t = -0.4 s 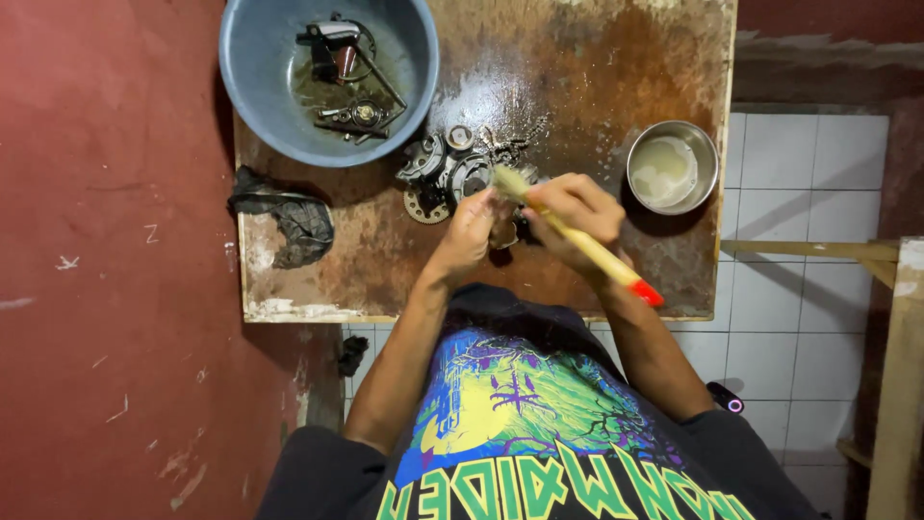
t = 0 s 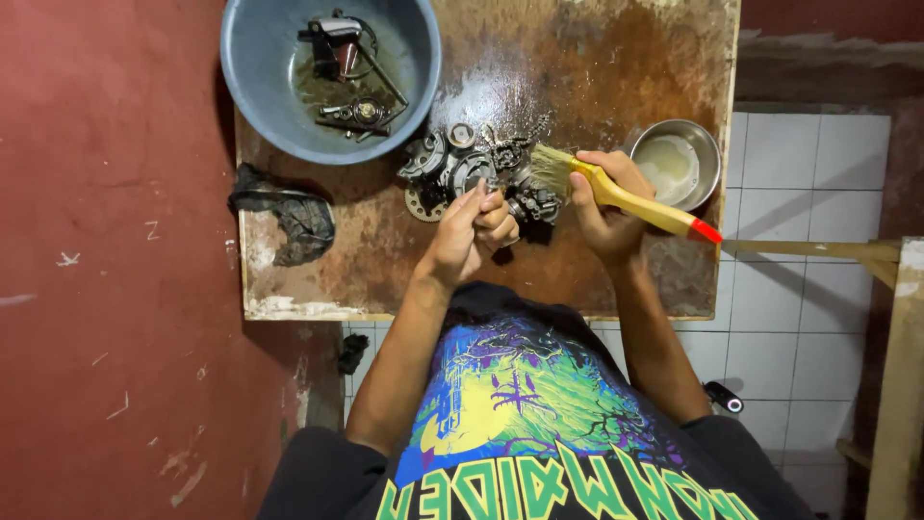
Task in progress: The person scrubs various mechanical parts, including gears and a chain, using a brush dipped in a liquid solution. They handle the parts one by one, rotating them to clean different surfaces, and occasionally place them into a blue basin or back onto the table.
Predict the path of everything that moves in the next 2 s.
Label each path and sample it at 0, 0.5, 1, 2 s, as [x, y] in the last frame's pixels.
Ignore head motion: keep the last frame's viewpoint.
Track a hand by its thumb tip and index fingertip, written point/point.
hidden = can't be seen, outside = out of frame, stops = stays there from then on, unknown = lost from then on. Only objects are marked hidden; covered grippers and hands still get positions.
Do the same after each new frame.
wooden paintbrush with red tip: [621, 198] [615, 179] [618, 177] [566, 177]
small metal part: [489, 186] [495, 192] [498, 196] [514, 206]
left hand: [480, 178]/[484, 210] [484, 184]/[481, 219] [488, 185]/[489, 219] [498, 197]/[522, 215]
right hand: [577, 172]/[583, 158] [564, 160]/[565, 149] [574, 163]/[562, 165] [523, 205]/[516, 196]

